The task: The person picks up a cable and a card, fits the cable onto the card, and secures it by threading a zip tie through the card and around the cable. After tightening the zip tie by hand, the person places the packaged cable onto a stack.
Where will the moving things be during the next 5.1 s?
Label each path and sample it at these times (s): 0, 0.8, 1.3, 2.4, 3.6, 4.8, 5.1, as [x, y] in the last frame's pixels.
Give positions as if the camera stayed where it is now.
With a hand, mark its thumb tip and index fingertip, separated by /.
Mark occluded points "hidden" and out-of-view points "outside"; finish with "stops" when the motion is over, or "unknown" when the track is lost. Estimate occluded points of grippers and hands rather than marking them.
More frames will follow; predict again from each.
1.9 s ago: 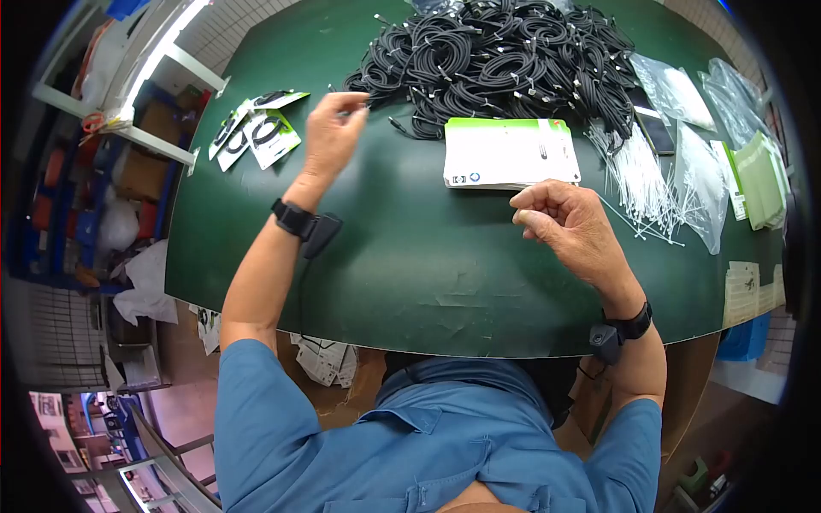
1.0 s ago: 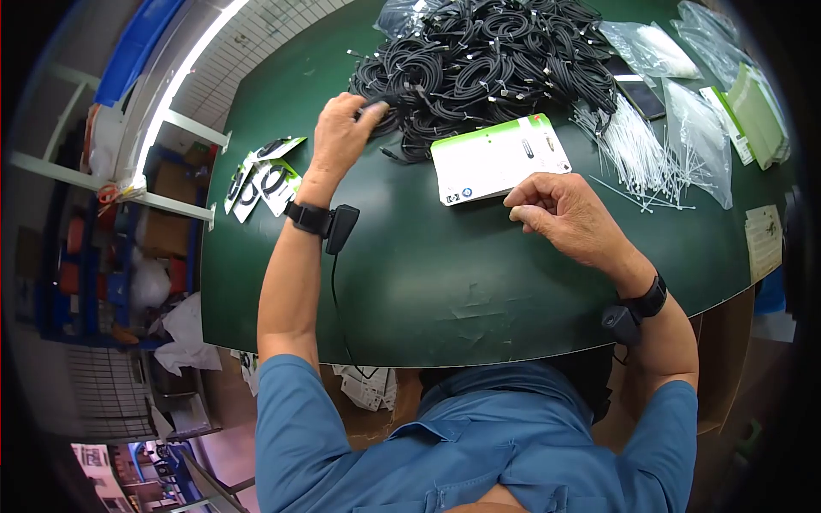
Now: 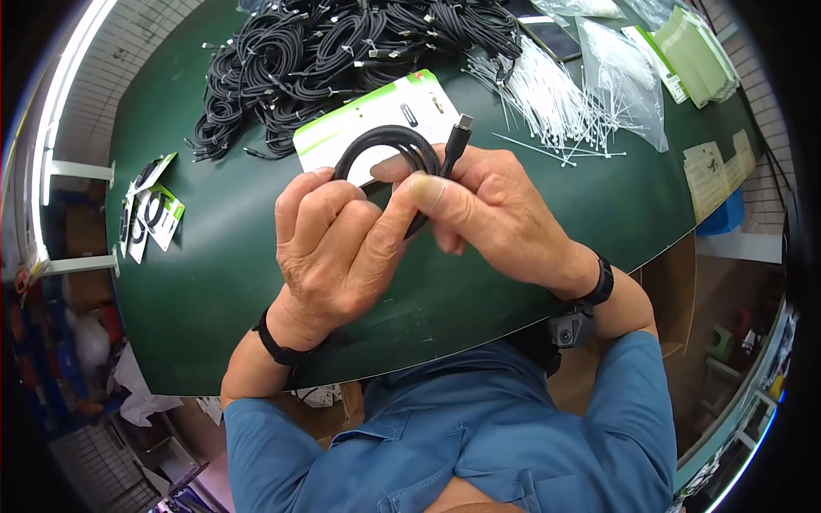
coiled black USB cable: [387, 177] [370, 180] [371, 208] [367, 224] [389, 186] [403, 201] [394, 211]
left hand: [401, 218]/[414, 180] [287, 170]/[338, 131] [371, 194]/[375, 153] [375, 196]/[371, 172] [430, 230]/[430, 179] [398, 261]/[428, 247] [396, 268]/[432, 253]
right hand: [417, 183]/[385, 184] [443, 129]/[380, 119] [392, 169]/[399, 210] [377, 230]/[380, 244] [413, 162]/[405, 122] [434, 245]/[417, 216] [448, 269]/[436, 229]

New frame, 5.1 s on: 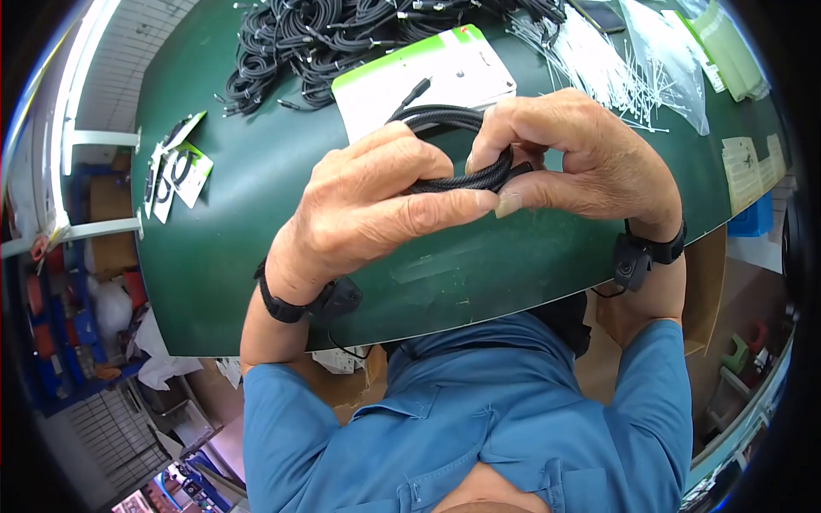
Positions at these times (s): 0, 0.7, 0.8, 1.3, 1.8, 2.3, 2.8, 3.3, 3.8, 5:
coiled black USB cable: [445, 146] [476, 59] [486, 33] [498, 17] [499, 8] [555, 9] [411, 96] [399, 165] [393, 150] [406, 140]
white and green packaging card: [423, 81] [423, 81] [423, 81] [435, 78] [429, 79] [434, 95] [420, 165] [397, 206] [386, 177] [417, 158]
left hand: [443, 212]/[486, 192] [449, 127]/[458, 94] [426, 113]/[420, 65] [425, 131]/[410, 49] [420, 115]/[399, 54] [354, 142]/[358, 115] [400, 182]/[404, 161] [374, 208]/[420, 202] [398, 220]/[425, 188] [385, 138]/[404, 139]
right hand: [501, 213]/[490, 169] [512, 125]/[510, 98] [521, 105]/[520, 78] [517, 74]/[525, 55] [510, 69]/[510, 44] [554, 67]/[566, 2] [431, 148]/[427, 129] [433, 199]/[422, 200] [438, 206]/[424, 179] [433, 192]/[417, 152]

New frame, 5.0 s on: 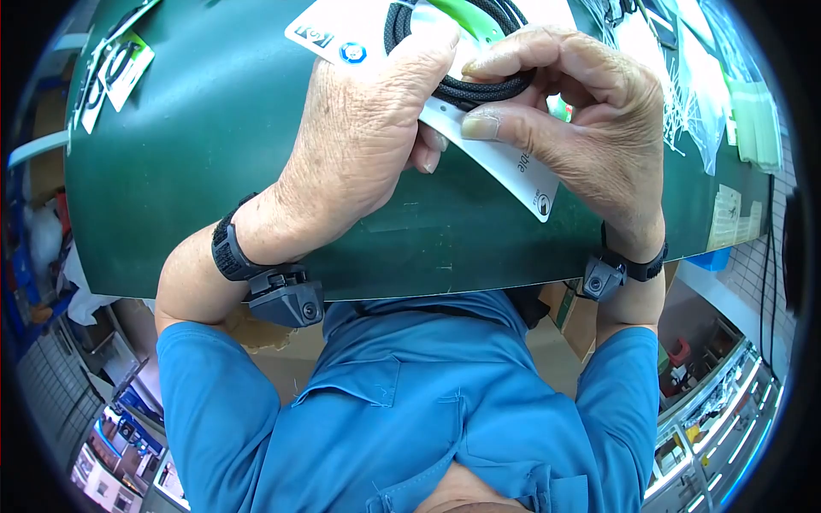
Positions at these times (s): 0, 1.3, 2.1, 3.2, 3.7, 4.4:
coiled black USB cable: [462, 46] outside [439, 76] [611, 304] [613, 314] [613, 331]
white and green packaging card: [449, 77] outside [440, 57] [529, 232] [530, 245] [535, 256]
white zip tie: hidden [582, 84] [644, 71] [571, 6] [564, 24] [600, 38]
left hand: [435, 32]/[446, 46] outside [416, 93]/[412, 46] [478, 214]/[535, 188] [487, 209]/[551, 191] [488, 220]/[548, 204]
right hand: [476, 129]/[478, 68] [600, 91]/[607, 88] [686, 31]/[672, 28] [589, 49]/[570, 42] [594, 41]/[571, 29] [607, 55]/[607, 37]

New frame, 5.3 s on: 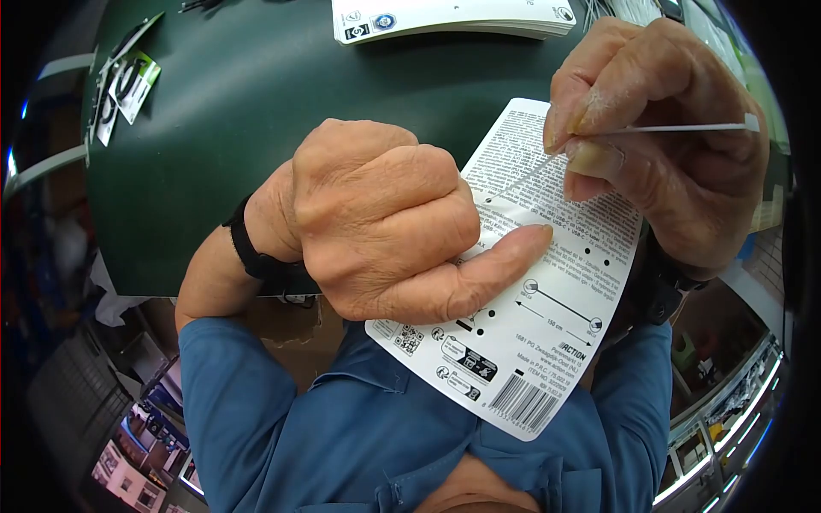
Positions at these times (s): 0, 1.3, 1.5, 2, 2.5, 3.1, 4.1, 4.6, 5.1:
white and green packaging card: [520, 269] [514, 274] [517, 277] outside outside outside outside outside outside
white zip tie: [616, 131] [556, 165] [555, 145] [382, 83] [377, 78] [385, 89] [429, 99] [432, 122] [450, 123]
left hand: [452, 233]/[528, 242] [455, 237]/[525, 224] [488, 241]/[542, 216] outside outside outside outside outside outside
right hand: [581, 160]/[583, 130] [522, 198]/[523, 175] [527, 191]/[513, 158] [534, 91]/[605, 65] [443, 93]/[401, 73] [456, 58]/[447, 35] [421, 90]/[419, 84] [428, 66]/[416, 54] [448, 77]/[445, 63]

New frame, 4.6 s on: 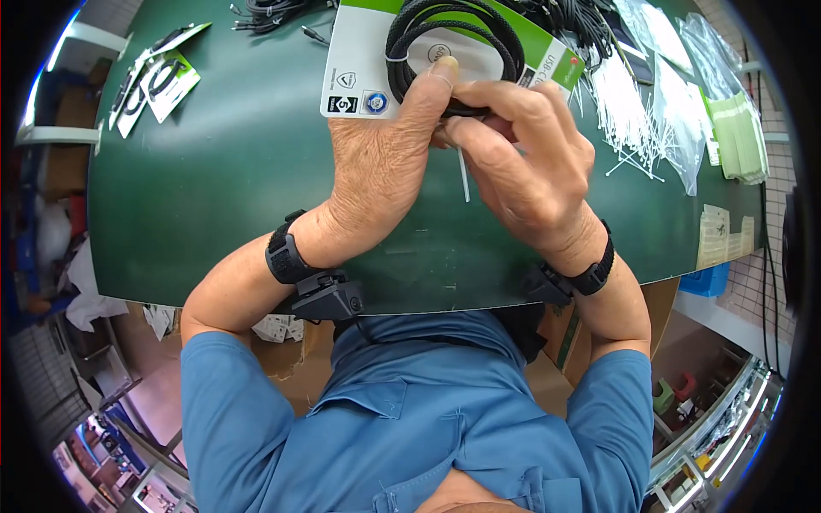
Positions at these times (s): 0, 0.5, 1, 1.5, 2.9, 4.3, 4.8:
coiled black USB cable: [454, 55] [469, 62] [487, 46] [483, 43] [490, 69] [484, 64] [494, 72]
white and green packaging card: [446, 59] [465, 56] [476, 41] [479, 39] [482, 66] [471, 60] [481, 57]
white zip tie: [462, 167] [473, 169] [483, 166] [474, 169] [505, 98] [486, 145] [485, 138]
left hand: [452, 70]/[435, 46] [456, 72]/[438, 47] [471, 62]/[454, 40] [467, 54]/[456, 28] [479, 77]/[470, 55] [475, 85]/[460, 54] [487, 96]/[477, 81]
right hand: [460, 128]/[462, 119] [472, 138]/[477, 127] [483, 131]/[488, 130] [464, 150]/[476, 148] [511, 119]/[503, 102] [511, 125]/[506, 118] [500, 123]/[497, 111]

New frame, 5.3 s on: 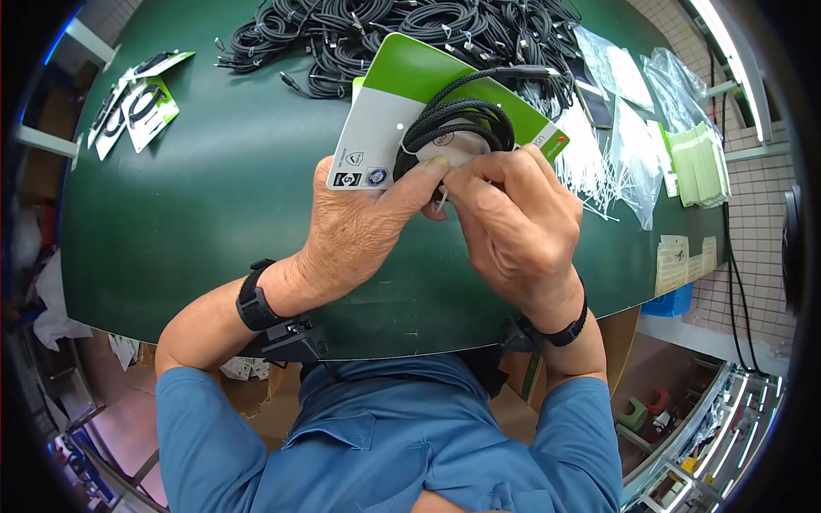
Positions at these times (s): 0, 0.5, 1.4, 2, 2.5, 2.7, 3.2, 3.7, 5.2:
coiled black USB cable: [455, 141] [456, 153] [487, 217] [467, 193] [477, 231] [483, 262] [457, 247] [454, 129] [433, 145]
white and green packaging card: [445, 128] [458, 139] [492, 201] [480, 208] [484, 222] [469, 240] [448, 215] [457, 153] [428, 148]
white zip tie: [443, 199] [447, 198] [443, 254] [447, 240] [465, 253] [486, 207] [464, 191] [441, 174] [427, 191]
left hand: [443, 167]/[438, 146] [444, 166]/[443, 144] [470, 224]/[472, 185] [468, 216]/[466, 167] [472, 268]/[472, 218] [467, 280]/[469, 242] [435, 244]/[446, 212] [425, 139]/[442, 140] [426, 155]/[429, 132]
right hand: [465, 193]/[462, 179] [614, 131]/[626, 113] [504, 231]/[493, 212] [476, 245]/[477, 178] [487, 171]/[474, 161] [494, 180]/[496, 188] [507, 193]/[505, 194] [522, 153]/[515, 110] [451, 218]/[473, 200]

